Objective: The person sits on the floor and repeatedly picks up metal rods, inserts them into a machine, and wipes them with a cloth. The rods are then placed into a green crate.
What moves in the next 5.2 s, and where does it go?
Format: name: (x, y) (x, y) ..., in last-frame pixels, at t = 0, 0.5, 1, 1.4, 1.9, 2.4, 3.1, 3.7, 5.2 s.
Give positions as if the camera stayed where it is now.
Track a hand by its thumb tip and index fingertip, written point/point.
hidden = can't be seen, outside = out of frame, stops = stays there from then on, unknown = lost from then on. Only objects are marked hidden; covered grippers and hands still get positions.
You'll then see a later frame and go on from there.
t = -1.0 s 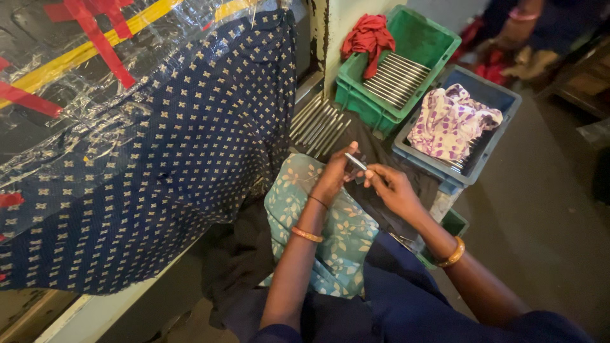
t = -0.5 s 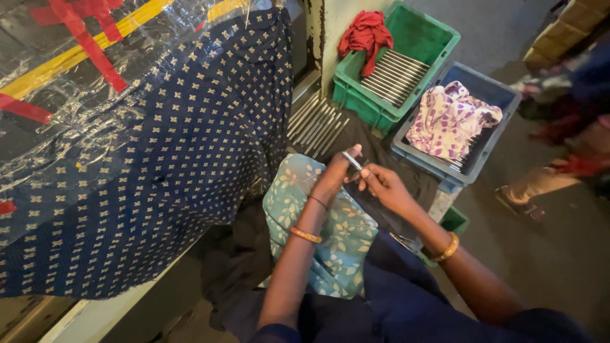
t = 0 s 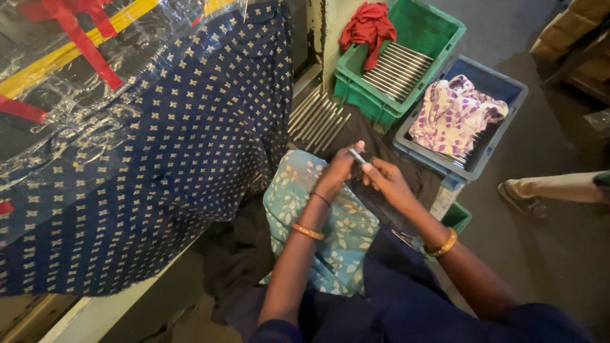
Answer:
shiny metal rod: (360, 158) (402, 144) (392, 152) (396, 160) (395, 140) (385, 153) (360, 165) (360, 169) (390, 160)
slotted metal gauge: (356, 164) (374, 171) (383, 180) stops
slotted metal gauge: hidden hidden (363, 168) (363, 169) (360, 168) (361, 153) (352, 160) (355, 165) (374, 166)
left hand: (360, 144)/(363, 156) (371, 157)/(366, 162) (357, 172)/(352, 156) (360, 177)/(356, 158) (365, 175)/(360, 167) (352, 143)/(359, 150) (350, 144)/(351, 157) (355, 146)/(357, 161) (353, 170)/(349, 152)
right hand: (366, 169)/(365, 180) (395, 148)/(395, 162) (385, 156)/(385, 161) (384, 159)/(391, 158) (398, 153)/(391, 135) (392, 159)/(385, 149) (362, 169)/(360, 176) (364, 168)/(366, 185) (386, 164)/(388, 158)

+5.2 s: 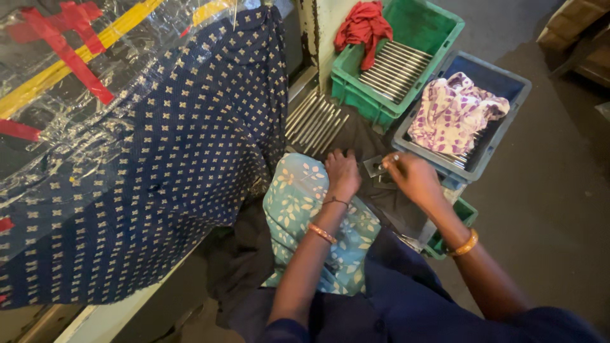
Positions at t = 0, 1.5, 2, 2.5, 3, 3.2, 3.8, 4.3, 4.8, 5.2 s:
shiny metal rod: (391, 162) (352, 161) (355, 163) (370, 160) (406, 53) (407, 27) hidden hidden hidden hidden
slotted metal gauge: hidden (349, 163) (353, 162) (351, 155) (356, 174) (358, 181) stops
left hand: (354, 171)/(350, 154) (352, 143)/(351, 158) (353, 145)/(357, 161) (352, 147)/(352, 155) (358, 154)/(356, 154) stops
right hand: (387, 166)/(389, 160) (361, 171)/(359, 178) (363, 170)/(357, 179) (361, 162)/(368, 167) (400, 61)/(403, 63) (401, 31)/(401, 33) (384, 86)/(385, 83) (378, 97)/(376, 91) (375, 95)/(372, 89) (369, 95)/(364, 92)

